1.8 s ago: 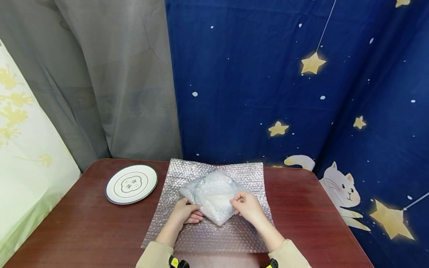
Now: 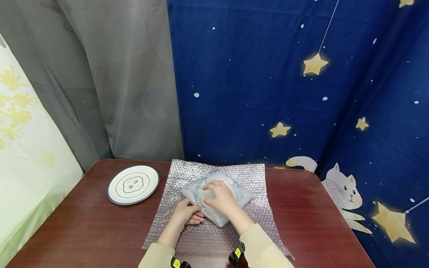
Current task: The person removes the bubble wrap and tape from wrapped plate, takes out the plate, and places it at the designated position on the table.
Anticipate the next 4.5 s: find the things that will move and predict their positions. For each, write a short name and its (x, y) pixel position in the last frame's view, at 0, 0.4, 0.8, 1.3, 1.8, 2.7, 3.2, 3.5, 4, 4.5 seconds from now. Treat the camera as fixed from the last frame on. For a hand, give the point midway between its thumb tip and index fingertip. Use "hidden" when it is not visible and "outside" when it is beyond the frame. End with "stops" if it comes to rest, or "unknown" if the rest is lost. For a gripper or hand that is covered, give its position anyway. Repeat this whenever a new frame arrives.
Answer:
right hand: (199, 195) (199, 195) (199, 195) (200, 196) (200, 197) (202, 194) (204, 191) (206, 189) (207, 187) (207, 186)

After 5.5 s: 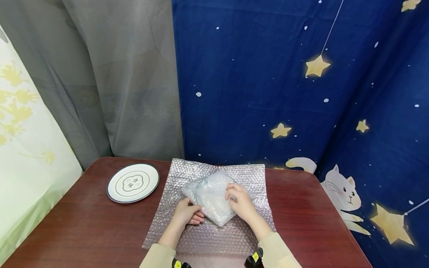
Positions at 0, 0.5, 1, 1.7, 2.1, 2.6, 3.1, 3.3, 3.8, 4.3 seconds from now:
left hand: (196, 207) (196, 207) (196, 207) (196, 207) (196, 207) (196, 207) (193, 205) (185, 198) (182, 195) (180, 195)
right hand: (226, 201) (230, 200) (236, 191) (246, 188) (246, 188) (248, 189) (249, 189) (249, 189) (249, 191) (250, 194)

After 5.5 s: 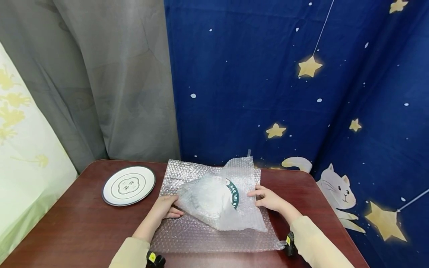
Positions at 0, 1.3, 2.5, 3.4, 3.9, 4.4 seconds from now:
clear bubble wrap sheet with tape: (220, 199) (217, 208) stops
left hand: (174, 200) (177, 209) (177, 209) (179, 205) (180, 202) (183, 197)

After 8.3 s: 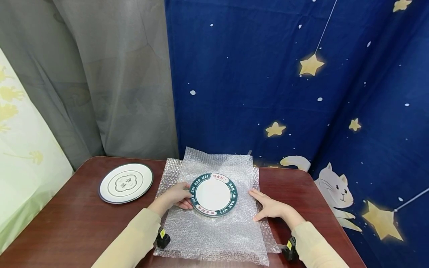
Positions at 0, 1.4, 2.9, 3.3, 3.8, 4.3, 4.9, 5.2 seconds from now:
white plate with green lettered rim: (213, 194) (213, 194) (205, 191) (200, 189) (191, 187) (185, 183) (176, 179) (172, 178)
left hand: (188, 193) (187, 192) (178, 193) (172, 192) (163, 191) (156, 189) (149, 187) (144, 187)

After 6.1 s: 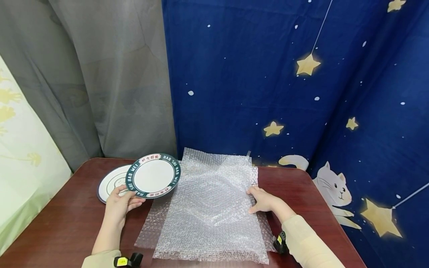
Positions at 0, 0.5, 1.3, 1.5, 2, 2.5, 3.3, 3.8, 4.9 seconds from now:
white plate with green lettered rim: (153, 176) (145, 175) (132, 176) (129, 177) (124, 178) (121, 181) (121, 183) stops
left hand: (126, 189) (117, 189) (106, 192) (104, 192) (99, 196) (96, 198) (96, 200) stops

